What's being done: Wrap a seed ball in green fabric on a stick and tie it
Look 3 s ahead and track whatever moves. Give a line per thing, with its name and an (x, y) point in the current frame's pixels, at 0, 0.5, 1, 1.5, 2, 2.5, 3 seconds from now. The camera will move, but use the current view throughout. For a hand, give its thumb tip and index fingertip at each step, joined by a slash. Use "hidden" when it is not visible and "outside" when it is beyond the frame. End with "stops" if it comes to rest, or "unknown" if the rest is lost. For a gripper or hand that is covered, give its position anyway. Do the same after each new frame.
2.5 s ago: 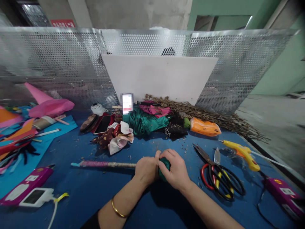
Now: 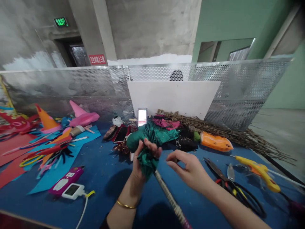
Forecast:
stick with green fabric-wrapped ball: (139, 142) (143, 148) (145, 149) (146, 150) (149, 151) (148, 143) (207, 120)
left hand: (142, 141)/(146, 140) (147, 145)/(156, 142) unknown
right hand: (169, 162)/(167, 163) (152, 154)/(155, 155) (160, 168)/(160, 169) (156, 166)/(161, 164) (163, 175)/(161, 176) (173, 170)/(178, 181) (189, 158)/(188, 169)

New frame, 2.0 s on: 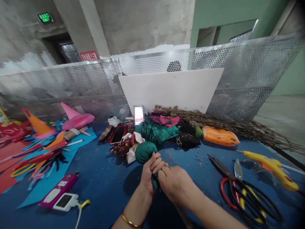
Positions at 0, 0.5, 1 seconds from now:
stick with green fabric-wrapped ball: (146, 153) (144, 146) (212, 117)
left hand: (157, 153)/(154, 160) (160, 148)/(151, 162) (199, 130)/(193, 132)
right hand: (163, 179)/(161, 180) (174, 174)/(180, 185) (191, 159)/(191, 171)

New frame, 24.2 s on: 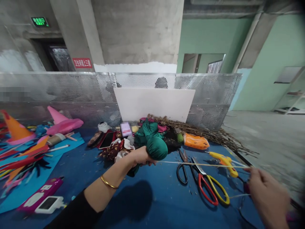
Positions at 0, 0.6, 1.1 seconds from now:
length of pale string: (200, 164) (169, 164) (191, 153)
left hand: (158, 164)/(155, 165) (162, 164)/(159, 164) (158, 157)/(155, 158)
right hand: (241, 169)/(236, 171) (175, 167)/(175, 175) (219, 154)/(216, 154)

